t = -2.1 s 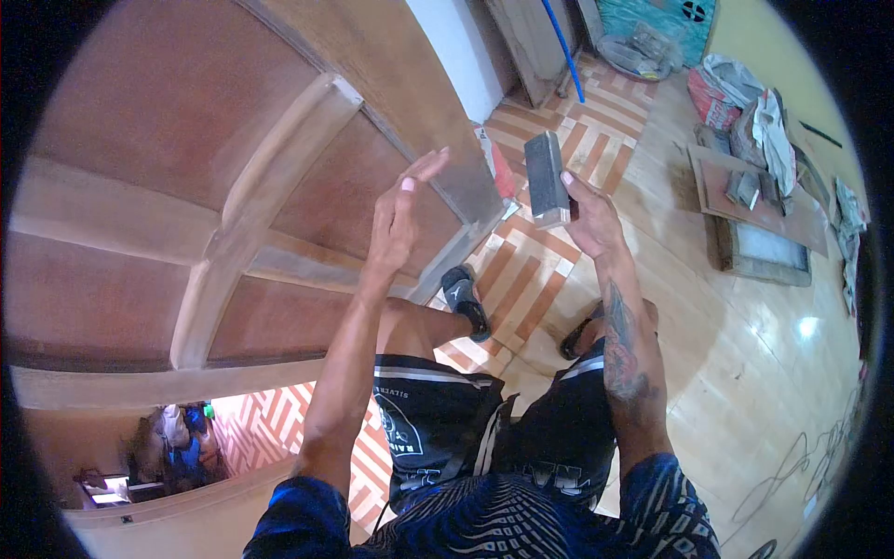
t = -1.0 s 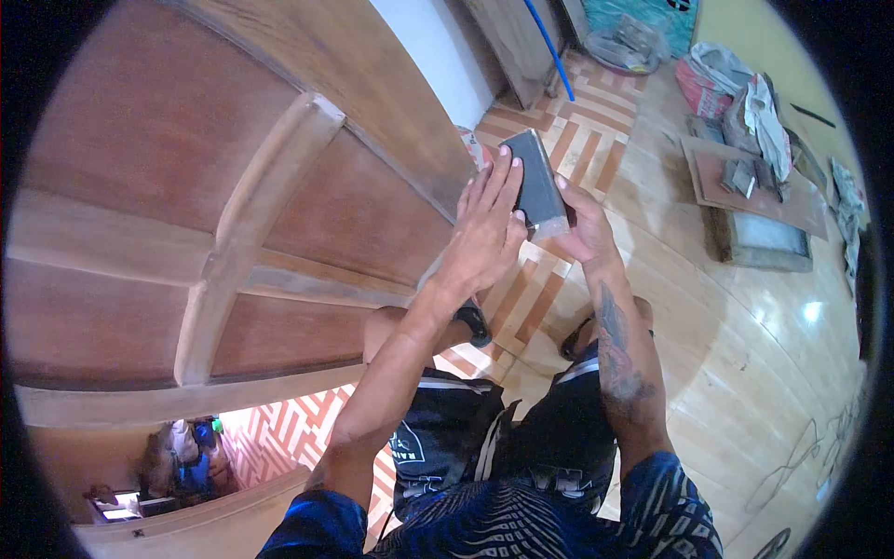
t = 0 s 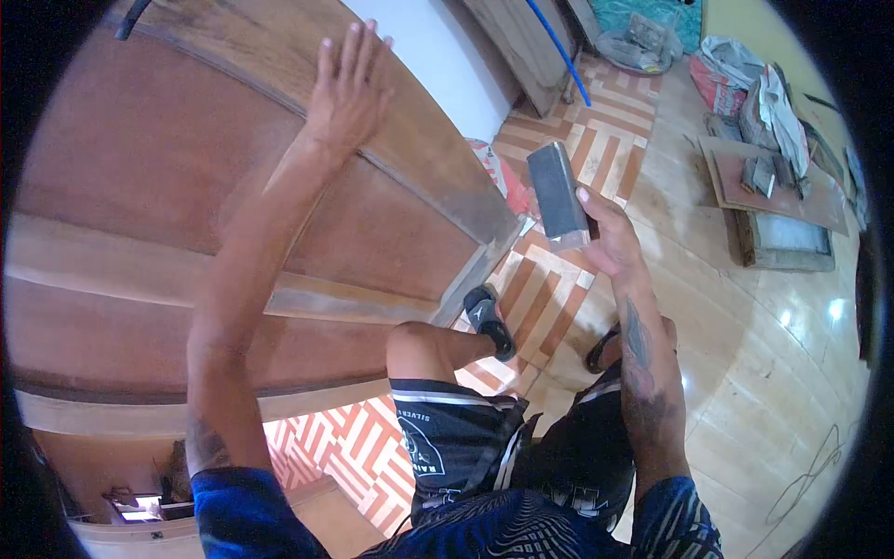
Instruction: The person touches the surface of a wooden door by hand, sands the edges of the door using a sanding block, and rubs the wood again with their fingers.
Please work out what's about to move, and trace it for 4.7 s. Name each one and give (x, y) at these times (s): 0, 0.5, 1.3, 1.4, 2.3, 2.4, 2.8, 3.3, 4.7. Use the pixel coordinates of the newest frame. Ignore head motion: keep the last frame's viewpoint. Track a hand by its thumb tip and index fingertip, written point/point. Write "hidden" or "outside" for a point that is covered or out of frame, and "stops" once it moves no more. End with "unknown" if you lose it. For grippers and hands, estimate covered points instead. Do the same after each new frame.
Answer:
dark gray sanding block: (557, 194) (579, 189) (570, 192) (569, 192) (560, 193) (559, 192) (580, 197) (578, 189) (525, 201)
left hand: (390, 89)/(389, 41) (468, 197)/(468, 166) (421, 139)/(470, 139) (436, 142)/(459, 141) (305, 26)/outside (302, 29)/outside (431, 171)/(444, 134) (344, 170)/(385, 150) (414, 205)/(433, 219)
right hand: (583, 189)/(552, 186) (604, 186)/(576, 180) (596, 186)/(566, 181) (594, 187)/(564, 182) (585, 190)/(556, 183) (583, 189)/(556, 182) (606, 194)/(578, 183) (605, 184)/(577, 178) (522, 201)/(536, 182)

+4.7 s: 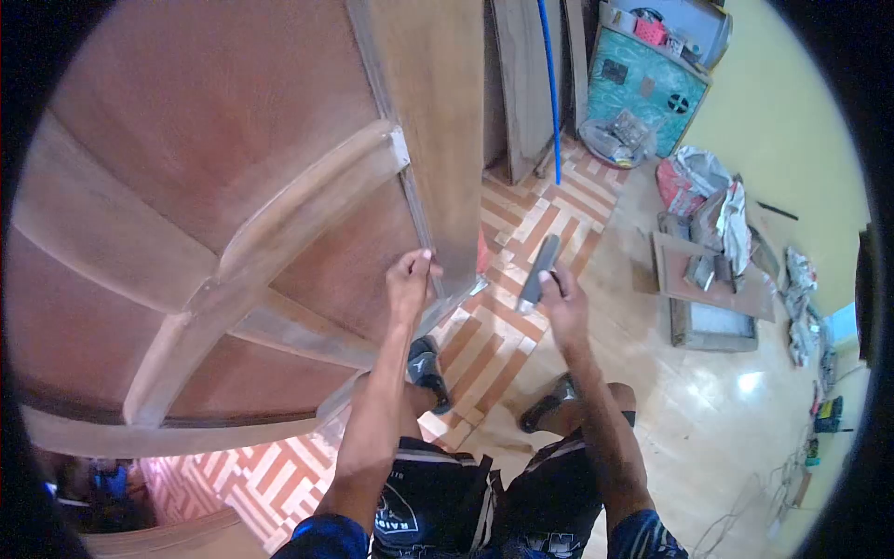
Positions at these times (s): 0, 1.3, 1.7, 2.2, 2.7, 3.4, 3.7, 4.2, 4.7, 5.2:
dark gray sanding block: (539, 273) (452, 198) (423, 129) hidden hidden (455, 162) (462, 143) (458, 179) (469, 222) (458, 241)
left hand: (425, 248)/(438, 268) (409, 253)/(431, 253) (410, 251)/(429, 250) (403, 252)/(424, 255) (402, 251)/(424, 256) (406, 252)/(424, 253) (409, 254)/(428, 255) (402, 254)/(425, 252) (399, 251)/(420, 250) (399, 252)/(418, 250)
right hand: (540, 273)/(549, 257) (448, 206)/(468, 192) (416, 153)/(441, 123) (387, 70)/(416, 35) (419, 61)/(440, 33) (445, 180)/(472, 153) (448, 110)/(469, 77) (450, 189)/(457, 181) (457, 225)/(465, 219) (456, 239)/(466, 227)

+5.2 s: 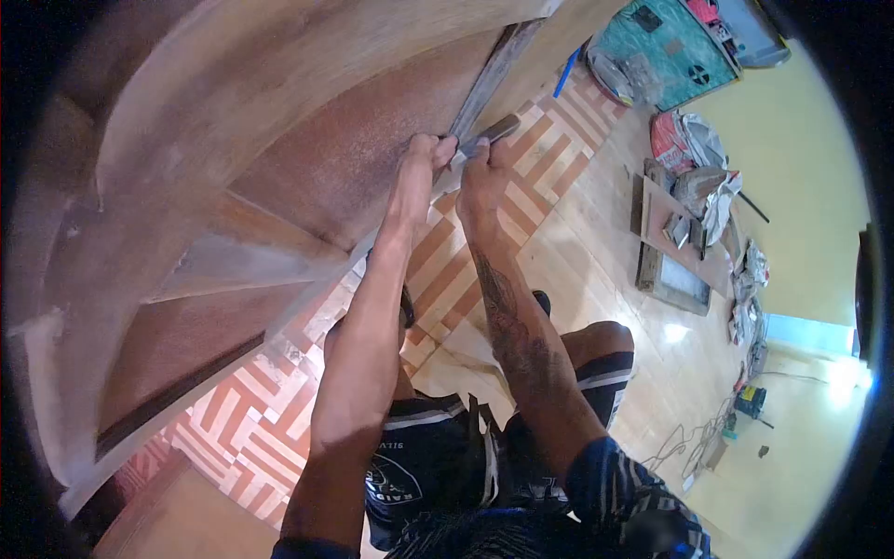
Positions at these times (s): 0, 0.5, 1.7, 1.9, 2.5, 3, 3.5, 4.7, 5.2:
dark gray sanding block: (489, 137) (539, 68) (503, 113) outside outside outside (550, 85) (583, 37) (538, 83)
right hand: (490, 134)/(500, 123) (525, 81)/(576, 61) (481, 139)/(515, 115) outside unknown

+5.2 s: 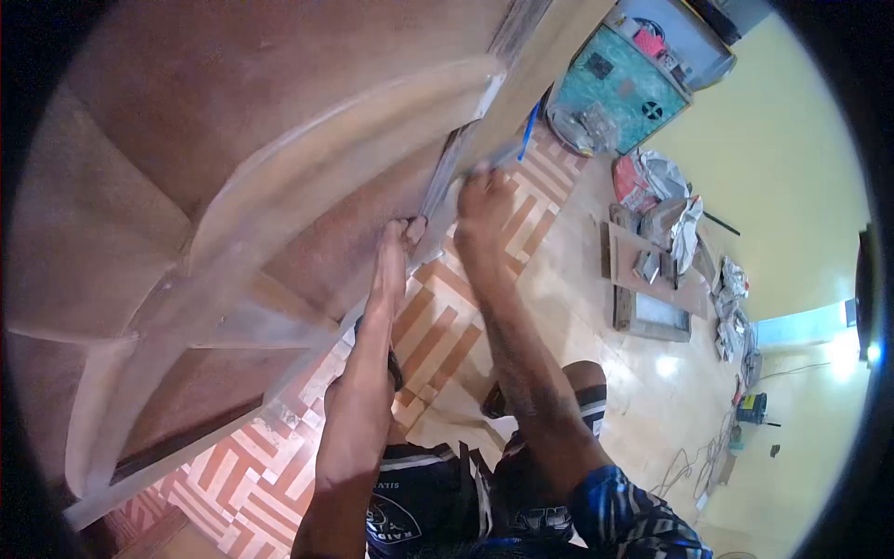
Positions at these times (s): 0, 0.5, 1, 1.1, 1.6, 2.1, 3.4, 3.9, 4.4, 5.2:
dark gray sanding block: (487, 164) (462, 202) (514, 132) (496, 163) (552, 285) (581, 275) stops
left hand: (397, 219)/(421, 217) (400, 216)/(423, 226) (399, 222)/(413, 218) (400, 220)/(420, 218) (456, 258)/(435, 236) outside (616, 191)/(617, 212) (538, 289)/(534, 320) (528, 311)/(523, 329) (520, 327)/(516, 358)
right hand: (480, 168)/(485, 163) (457, 198)/(465, 188) (498, 140)/(529, 129) (493, 171)/(510, 161) (567, 285)/(553, 267) (594, 281)/(580, 263) (598, 277)/(583, 259) stops

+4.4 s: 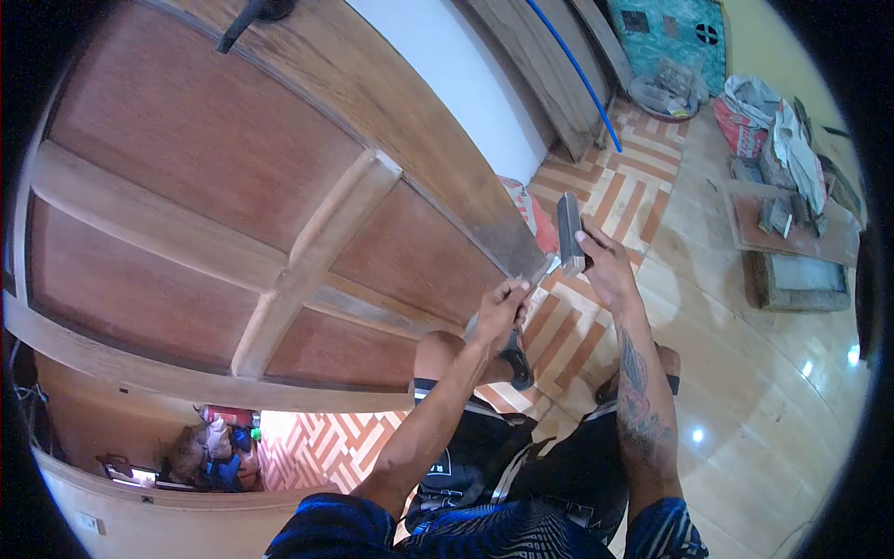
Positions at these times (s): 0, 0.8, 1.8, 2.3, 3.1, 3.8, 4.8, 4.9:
left hand: (523, 278)/(527, 295) (524, 294)/(525, 321) (528, 300)/(532, 306) (527, 299)/(530, 305) (524, 298)/(530, 302) (524, 295)/(531, 301) (511, 304)/(516, 312) (513, 315)/(516, 321)

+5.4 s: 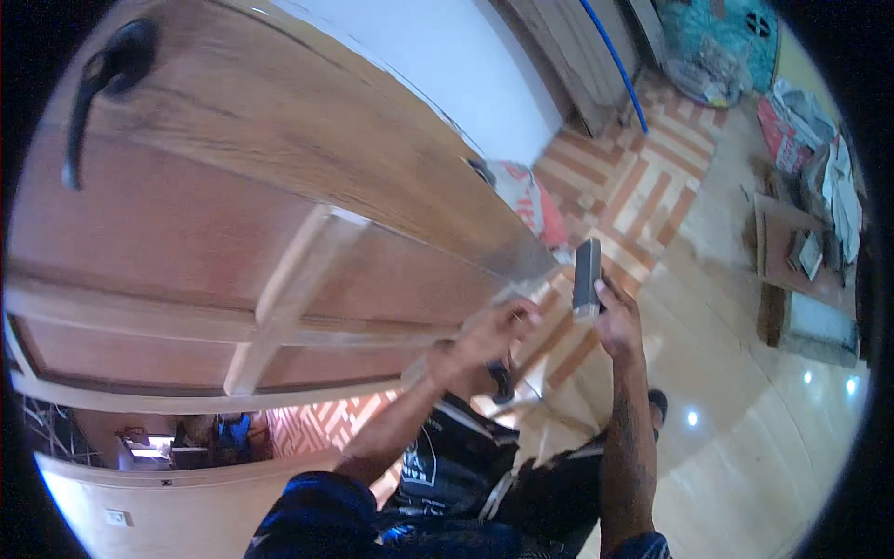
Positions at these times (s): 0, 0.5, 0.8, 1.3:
dark gray sanding block: (587, 278) (719, 362) (785, 348) (714, 153)
beige plastic stool: (538, 416) (559, 424) (486, 454) (539, 461)
left hand: (531, 322)/(532, 316) (466, 448)/(465, 435) (532, 492)/(528, 480) (600, 480)/(577, 474)
right hand: (599, 286)/(593, 268) (733, 368)/(724, 353) (799, 345)/(786, 338) (722, 138)/(715, 153)

